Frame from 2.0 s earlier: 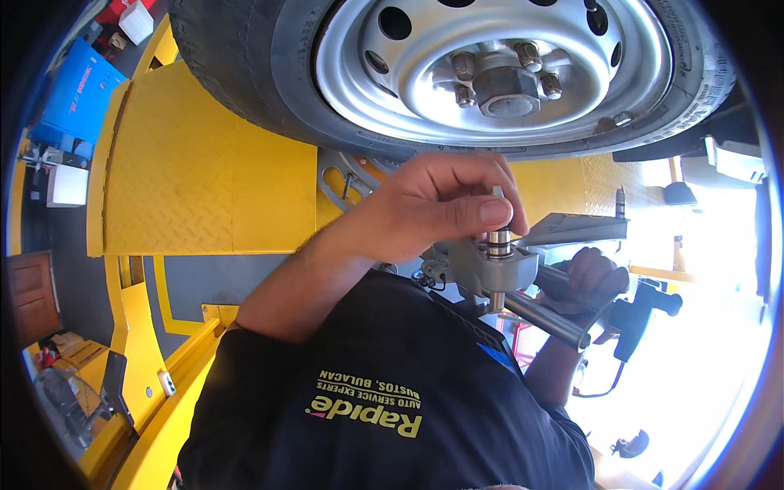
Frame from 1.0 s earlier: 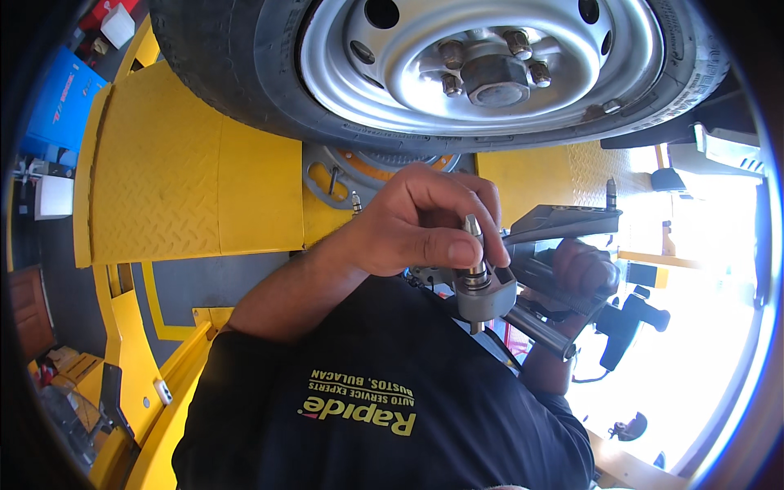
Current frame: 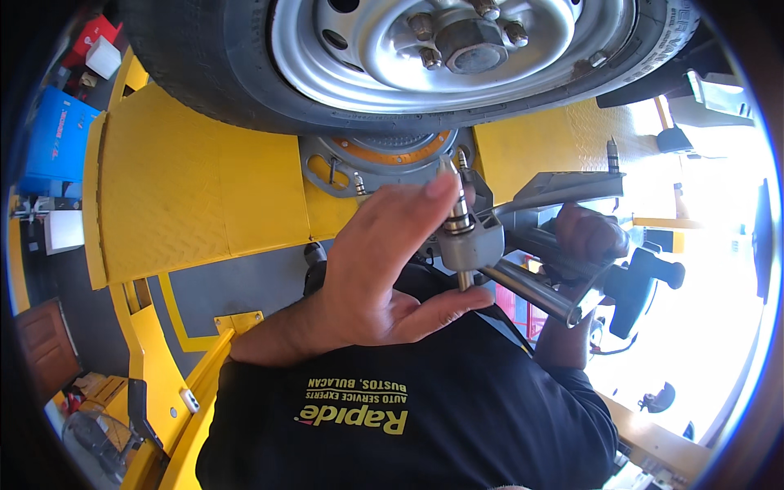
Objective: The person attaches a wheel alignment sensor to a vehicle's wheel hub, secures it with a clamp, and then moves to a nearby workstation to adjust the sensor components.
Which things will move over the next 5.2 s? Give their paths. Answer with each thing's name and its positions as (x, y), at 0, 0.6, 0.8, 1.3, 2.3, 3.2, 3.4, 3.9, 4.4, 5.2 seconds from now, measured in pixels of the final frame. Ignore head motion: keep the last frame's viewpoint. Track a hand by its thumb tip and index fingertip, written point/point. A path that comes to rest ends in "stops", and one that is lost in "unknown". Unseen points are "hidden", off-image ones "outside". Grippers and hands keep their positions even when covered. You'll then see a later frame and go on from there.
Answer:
grey wheel alignment clamp with dotted target: (517, 240) (499, 250) (498, 260) (501, 271) (495, 268) (494, 270) (495, 269) (493, 266) (498, 264) (493, 257)
pointed metal clamp pin: (457, 214) (426, 208) (404, 201) (424, 222) (436, 245) (437, 252) (438, 254) (436, 256) (431, 246) (419, 235)
pointed metal clamp pin: (612, 156) (615, 174) (617, 189) (620, 208) (618, 204) (617, 206) (618, 206) (617, 204) (617, 202) (613, 177)
pointed metal clamp pin: (359, 184) (353, 189) (354, 190) (356, 192) (352, 197) (351, 197) (351, 195) (352, 190) (354, 187) (343, 181)
pointed metal clamp pin: (463, 160) (465, 166) (465, 169) (459, 165) (457, 171) (453, 171) (454, 169) (453, 162) (454, 161) (446, 154)
left hand: (482, 301)/(453, 167) (413, 290)/(435, 173) (375, 345)/(422, 178) (401, 385)/(443, 231) (435, 327)/(459, 255) (443, 322)/(446, 203) (434, 342)/(436, 192) (432, 365)/(448, 202) (437, 352)/(446, 206) (429, 222)/(431, 207)
right hand: (607, 263)/(590, 264) (586, 289)/(578, 283) (570, 297)/(574, 299) (570, 324)/(572, 318) (576, 337)/(571, 316) (582, 337)/(571, 312) (583, 335)/(572, 310) (586, 340)/(572, 314) (591, 345)/(574, 316) (606, 319)/(576, 296)

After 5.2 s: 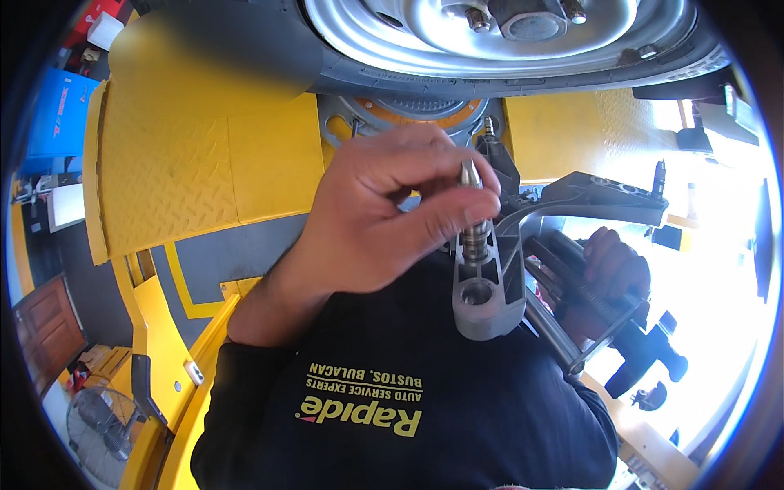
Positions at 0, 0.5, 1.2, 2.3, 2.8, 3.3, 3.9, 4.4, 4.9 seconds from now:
grey wheel alignment clamp with dotted target: (529, 243) (522, 233) (519, 240) (515, 213) (530, 209) (561, 220) (539, 219) (539, 224) (542, 227)
pointed metal clamp pin: (473, 220) (461, 228) (454, 207) (439, 192) (415, 204) (449, 221) (444, 248) (441, 248) (440, 241)
pointed metal clamp pin: (659, 179) (656, 168) (657, 185) (650, 123) (653, 127) (630, 145) (622, 125) (602, 160) (605, 164)
pointed metal clamp pin: (371, 147) (364, 143) (360, 139) (352, 143) hidden hidden hidden hidden hidden
pointed metal clamp pin: (488, 126) (480, 114) (485, 127) (461, 100) (512, 96) hidden hidden hidden hidden
left hand: (487, 207)/(488, 188) (480, 219)/(472, 203) (471, 178)/(450, 191) (460, 212)/(448, 200) (521, 62)/(509, 85) (641, 150)/(609, 160) (625, 91)/(603, 112) (614, 139)/(576, 147) (616, 141)/(588, 153)
right hand: (636, 323)/(608, 294) (626, 299)/(611, 292) (597, 352)/(619, 314) (638, 306)/(655, 275) (585, 304)/(650, 260) (607, 289)/(622, 278) (571, 330)/(614, 298) (573, 337)/(617, 300) (569, 332)/(616, 302)

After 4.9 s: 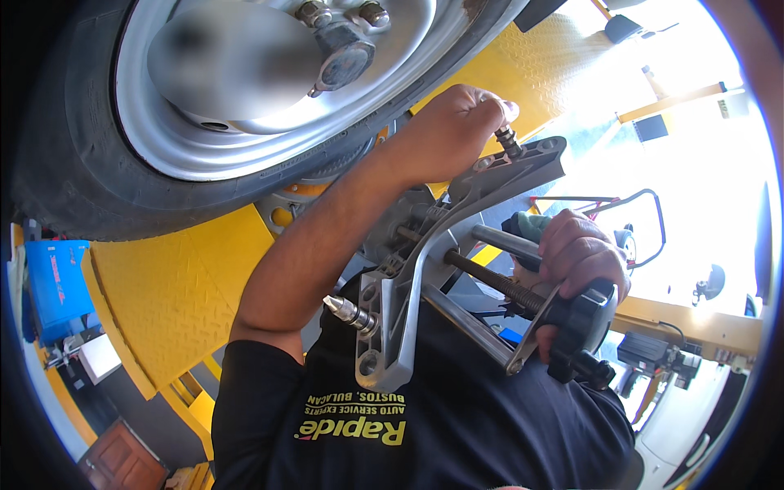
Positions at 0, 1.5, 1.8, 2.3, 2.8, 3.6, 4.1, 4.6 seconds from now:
grey wheel alignment clamp with dotted target: (447, 255) (450, 255) (456, 259) (449, 253) (446, 241) (449, 241) stops
pointed metal clamp pin: (353, 315) (451, 304) (444, 306) (422, 290) (467, 287) (478, 305) (469, 311) (477, 308)
pointed metal clamp pin: (507, 140) (540, 154) (537, 154) (526, 130) (522, 119) (531, 126) stops
pointed metal clamp pin: hidden (316, 232) (313, 231) (290, 225) (303, 231) (329, 235) stops
left hand: (506, 109)/(483, 140) (321, 223)/(314, 233) (322, 229)/(315, 237) (276, 208)/(279, 222) (297, 222)/(299, 232) (326, 221)/(312, 237) (320, 229)/(320, 224) (329, 237)/(331, 232)
right hand: (520, 338)/(561, 290) (578, 349)/(598, 282) (576, 335)/(594, 271) (574, 328)/(590, 264) (574, 318)/(590, 257) (586, 311)/(598, 255) (597, 301)/(605, 251) (591, 303)/(602, 253)

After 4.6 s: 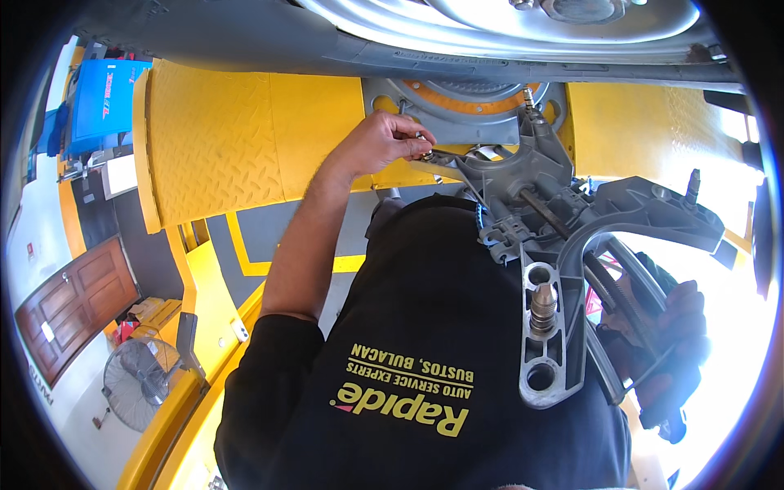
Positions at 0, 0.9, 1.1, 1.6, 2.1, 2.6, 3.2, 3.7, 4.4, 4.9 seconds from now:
grey wheel alignment clamp with dotted target: (561, 225) (566, 250) (566, 252) (570, 261) (570, 259) (569, 262) (575, 263) (576, 216) (613, 93) (595, 67)
pointed metal clamp pin: (543, 309) (491, 334) (488, 332) (499, 338) (500, 333) (497, 324) (499, 319) (502, 159) hidden hidden
pointed metal clamp pin: (692, 187) (669, 222) (664, 230) (665, 239) (665, 239) (671, 239) (677, 232) (690, 111) hidden hidden
pointed metal clamp pin: (424, 148) (467, 167) hidden hidden hidden hidden (472, 167) (410, 153) (420, 66) (397, 74)
pointed metal clamp pin: (528, 98) (517, 96) (521, 94) (520, 80) (528, 93) (531, 102) (581, 134) (528, 110) hidden hidden
left hand: (428, 148)/(431, 144) (524, 103)/(514, 104) (527, 102)/(519, 100) (530, 88)/(511, 86) (536, 85)/(513, 84) (543, 103)/(522, 100) (494, 86)/(479, 91) (494, 232)/(493, 156) (569, 138)/(531, 90) (559, 101)/(526, 87)
right hand: (637, 375)/(667, 337) (598, 397)/(638, 364) (584, 392)/(630, 362) (590, 394)/(626, 365) (591, 395)/(626, 363) (586, 389)/(630, 366) (588, 395)/(641, 363) (694, 265)/(720, 257) unknown

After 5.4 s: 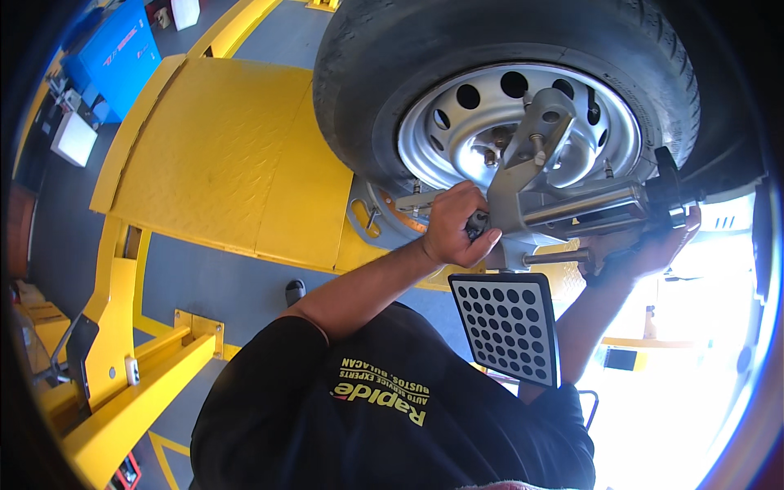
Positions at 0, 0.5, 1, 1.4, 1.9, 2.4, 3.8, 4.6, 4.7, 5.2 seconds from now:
grey wheel alignment clamp with dotted target: (527, 208) (521, 218) (518, 220) (520, 215) (521, 216) (528, 220) (530, 234) (536, 217) (536, 214) (543, 209)
pointed metal clamp pin: (416, 187) (420, 189) (427, 190) (432, 189) (428, 188) (417, 187) (437, 174) hidden hidden hidden
left hand: (495, 230)/(483, 216) (493, 251)/(470, 195) (487, 257)/(469, 207) (488, 257)/(473, 210) (488, 255)/(473, 211) (491, 258)/(467, 219) (487, 273)/(479, 214) (487, 266)/(475, 214) (485, 263)/(475, 210) (484, 260)/(479, 202)
right hand: (689, 219)/(691, 198) (680, 230)/(688, 217) (686, 244)/(690, 218) (674, 222)/(686, 199) (688, 247)/(688, 203) (674, 220)/(674, 185) (693, 287)/(695, 245) (680, 256)/(686, 225) (675, 235)/(680, 228) (677, 232)/(685, 222)

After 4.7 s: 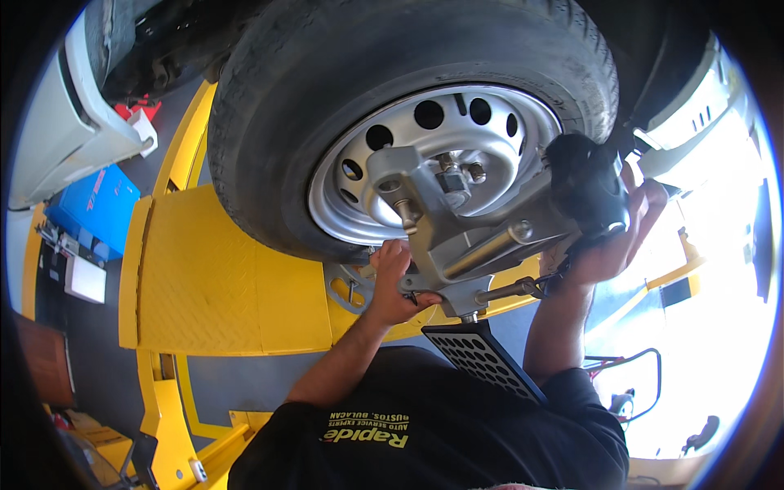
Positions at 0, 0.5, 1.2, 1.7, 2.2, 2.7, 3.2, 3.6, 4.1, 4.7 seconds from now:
pointed metal clamp pin: hidden hidden hidden hidden (547, 152) (548, 155) (547, 156) (547, 153) (543, 142) (492, 190)
right hand: (628, 194)/(635, 180) (621, 196)/(637, 169) (634, 196)/(632, 159) (634, 195)/(629, 161) (633, 193)/(626, 169) (657, 212)/(631, 172) (643, 231)/(636, 157) (645, 204)/(630, 147) (654, 177)/(631, 128) (598, 179)/(618, 92)

